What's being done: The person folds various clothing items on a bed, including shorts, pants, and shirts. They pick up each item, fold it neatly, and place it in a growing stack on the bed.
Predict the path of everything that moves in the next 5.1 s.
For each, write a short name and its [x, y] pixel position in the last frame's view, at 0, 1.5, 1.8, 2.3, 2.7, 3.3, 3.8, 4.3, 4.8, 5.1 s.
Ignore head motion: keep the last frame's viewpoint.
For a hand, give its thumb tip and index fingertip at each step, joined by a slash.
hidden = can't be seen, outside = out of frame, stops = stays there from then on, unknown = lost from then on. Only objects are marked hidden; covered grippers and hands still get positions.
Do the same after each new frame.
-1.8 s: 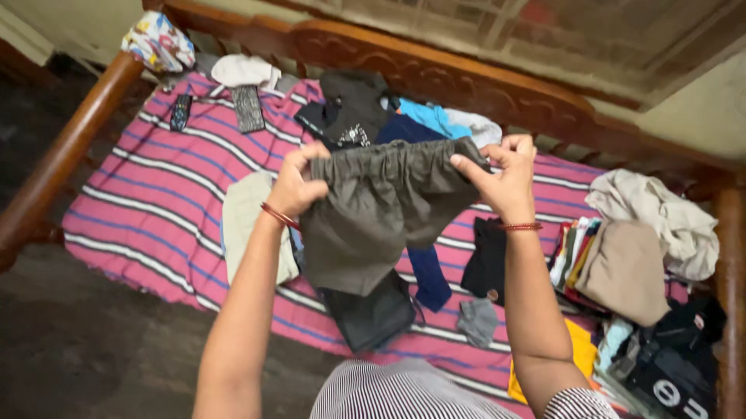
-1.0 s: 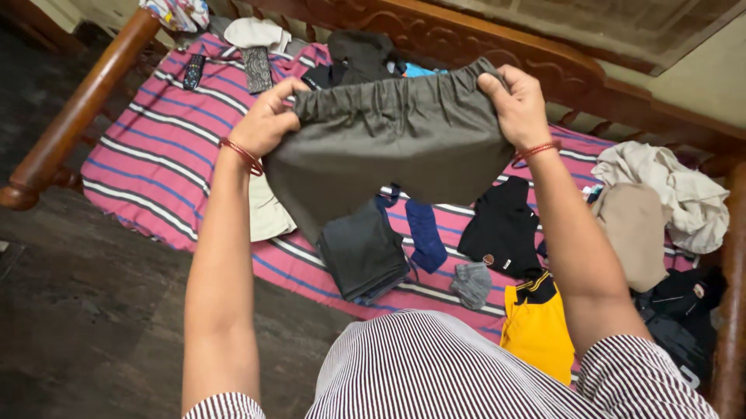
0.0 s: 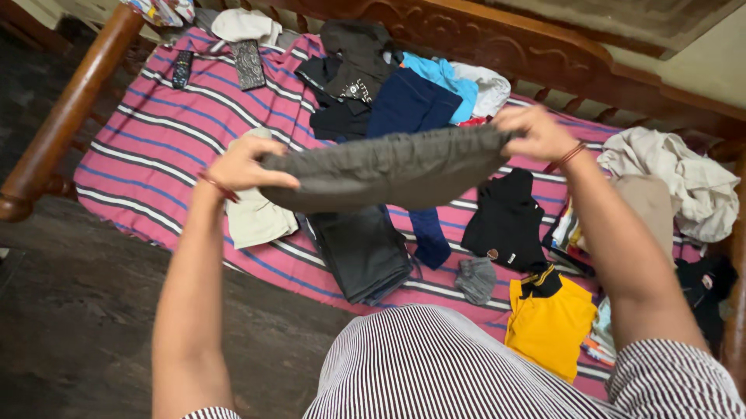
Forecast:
olive green shorts: [385, 171] [402, 207] [419, 205] [408, 208] [412, 234] [354, 227] [348, 241] [350, 218] [352, 222] [355, 225]
left hand: [295, 185]/[277, 163] [370, 247]/[406, 220] [384, 258]/[413, 223] [413, 229]/[389, 199] [387, 274]/[403, 231] [353, 258]/[342, 224] [317, 238]/[308, 224] [334, 239]/[309, 215] [346, 250]/[350, 195] [349, 248]/[351, 195]
right hand: [503, 153]/[499, 142] [445, 188]/[456, 174] [458, 181]/[464, 167] [400, 258]/[412, 235] [412, 260]/[420, 205] [398, 243]/[390, 236] [393, 248]/[392, 220] [378, 237]/[388, 207] [350, 270]/[358, 227] [362, 226]/[370, 229]

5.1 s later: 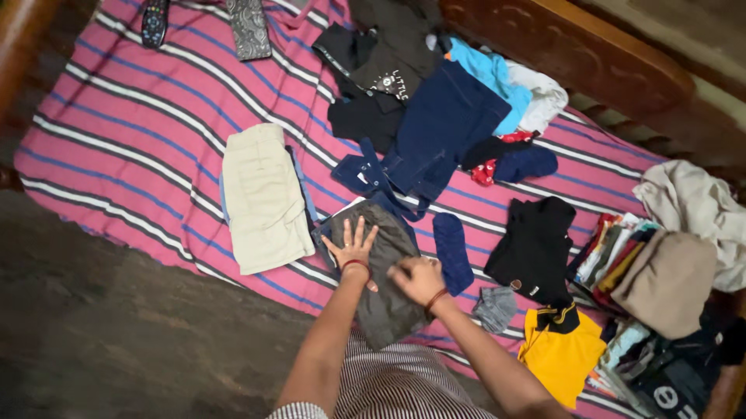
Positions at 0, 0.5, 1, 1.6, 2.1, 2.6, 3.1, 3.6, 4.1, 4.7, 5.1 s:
olive green shorts: [382, 270] [397, 282] stops
blue denim dungaree shorts: [441, 130] [442, 131] [440, 135] [484, 278] [542, 318] [529, 333] [584, 347] [571, 349] [554, 345] [584, 375] [589, 387]
left hand: [373, 292]/[377, 224] [379, 246]/[382, 230] [407, 215]/[393, 169] [460, 234]/[465, 216] [478, 312]/[482, 298] [500, 323]/[495, 314] [525, 344]/[527, 310] [532, 318]/[521, 304] [577, 365]/[569, 361] [600, 349]/[605, 344] [607, 356]/[620, 354]
right hand: [391, 274]/[398, 269] [403, 178]/[403, 192] [431, 174]/[436, 187] [543, 298]/[591, 279] [613, 366]/[645, 348] [589, 329]/[598, 322] [652, 372]/[687, 357] [645, 390]/[658, 375] [590, 368]/[593, 349] [615, 405]/[602, 401] [539, 401]/[545, 393]

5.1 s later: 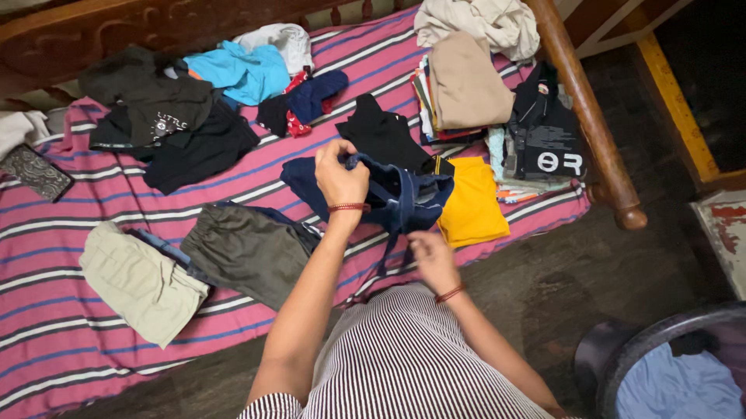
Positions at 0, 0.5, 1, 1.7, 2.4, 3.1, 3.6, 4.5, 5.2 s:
blue denim dungaree shorts: [396, 196] [390, 204] [407, 202] [393, 202] [396, 190] [416, 182] [426, 187] [374, 181] [376, 237]
left hand: [354, 161]/[351, 152] [337, 182]/[344, 163] [329, 195]/[345, 194] [330, 191]/[312, 199] [358, 193]/[334, 207] [387, 197]/[357, 160] [387, 203]/[403, 171] [365, 196]/[357, 168] [361, 276]/[383, 252]
right hand: [412, 241]/[411, 232] [445, 209]/[450, 197] [469, 179]/[484, 185] [462, 179]/[481, 178] [431, 158]/[437, 154] [441, 147]/[439, 144] [459, 134]/[460, 132] [369, 220]/[378, 190] [393, 246]/[389, 227]

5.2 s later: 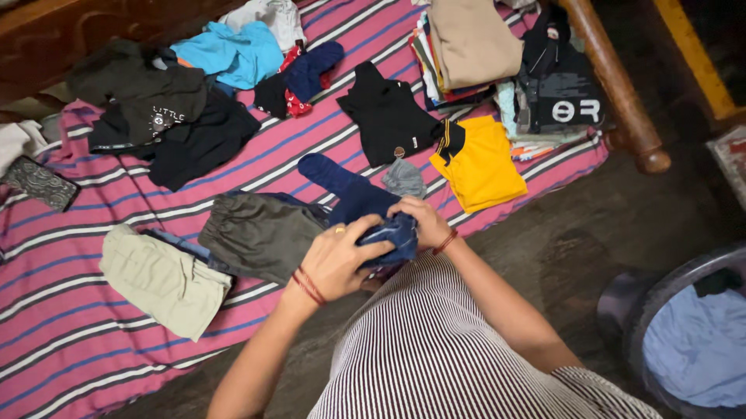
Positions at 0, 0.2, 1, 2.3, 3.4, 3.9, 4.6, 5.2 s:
blue denim dungaree shorts: [379, 227] [390, 231] [403, 194] [392, 195] [472, 207] [482, 173] [478, 190] [478, 190]
navy blue sock: [330, 176] [330, 176] [330, 176] [330, 176] [330, 176] [330, 176] [317, 190] [285, 182]
left hand: [366, 271]/[387, 245] [374, 281]/[378, 250] [326, 198]/[338, 164] [364, 202]/[357, 194] [442, 204]/[433, 188] [468, 203]/[439, 168] [330, 214]/[298, 199] [302, 229]/[285, 213]
right hand: [397, 234]/[392, 215] [408, 238]/[407, 218] [431, 189]/[421, 168] [408, 180]/[386, 159] [504, 204]/[505, 178] [470, 188]/[472, 161] [360, 211]/[354, 197] [327, 214]/[335, 193]

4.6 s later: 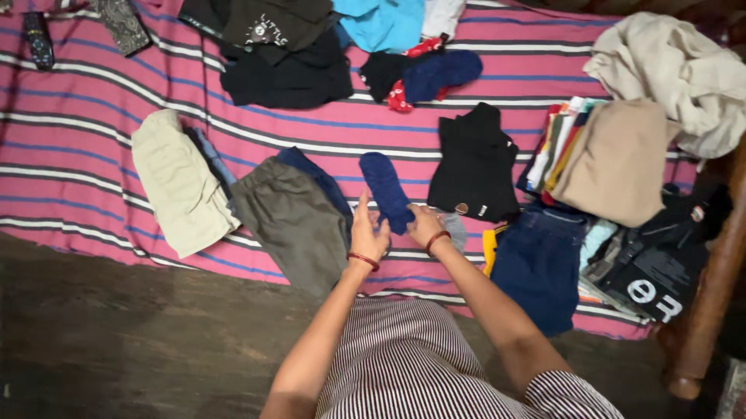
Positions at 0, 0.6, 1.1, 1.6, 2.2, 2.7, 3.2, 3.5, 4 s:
navy blue sock: [386, 191] [363, 177] [380, 159] [369, 102] [369, 102] [389, 141] [398, 139] [402, 141] [419, 159]
navy blue sock: [442, 73] [442, 73] [442, 73] [422, 62] [395, 195] [395, 183] [398, 185] [400, 186] [409, 205]
left hand: [384, 221]/[362, 188] [345, 206]/[337, 179] [353, 202]/[344, 177] [353, 185]/[348, 158] [367, 165]/[385, 170] [382, 176]/[376, 168] [385, 161]/[368, 157] [392, 180]/[386, 180] [390, 203]/[396, 197]
right hand: [410, 221]/[412, 201] [378, 207]/[397, 188] [396, 192]/[416, 178] [415, 55]/[418, 66] [413, 200]/[398, 181] [411, 212]/[417, 190] [412, 206]/[430, 196] [402, 202]/[427, 184] [410, 212]/[407, 195]

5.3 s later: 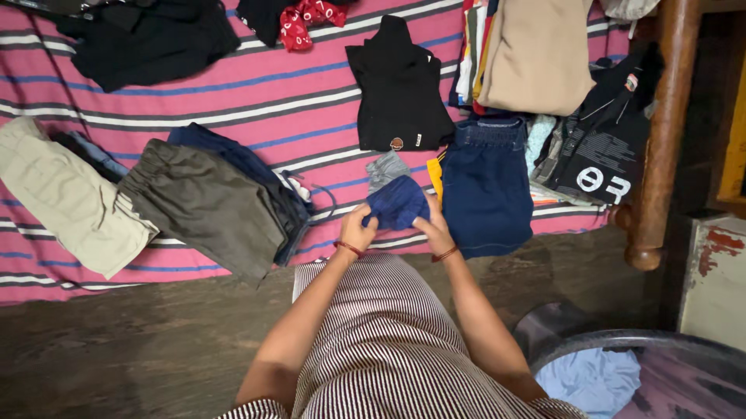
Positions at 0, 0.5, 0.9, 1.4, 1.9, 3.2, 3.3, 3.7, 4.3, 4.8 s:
navy blue sock: [395, 205] [402, 216] [384, 217] [385, 181] [383, 177] hidden hidden [369, 170] stops
navy blue sock: [397, 201] [402, 211] [383, 213] [385, 179] [384, 177] hidden hidden [369, 168] stops
black underwear: [266, 16] [266, 16] [266, 16] [266, 16] [266, 16] outside outside [249, 7] [251, 54] [269, 143]
left hand: [374, 218]/[374, 210] [373, 214]/[374, 198] [385, 216]/[385, 206] [384, 191]/[365, 178] [382, 214]/[371, 181] [263, 111]/[243, 58] [260, 104]/[240, 50] [233, 66]/[178, 30] [264, 84]/[246, 40] [202, 130]/[210, 113]
right hand: [414, 216]/[416, 191] [412, 217]/[407, 206] [385, 223]/[403, 199] [384, 181]/[393, 155] [376, 218]/[371, 182] [251, 36]/[246, 22] [249, 31]/[250, 25] [260, 36]/[250, 31] [272, 73]/[277, 36] [319, 118]/[310, 102]

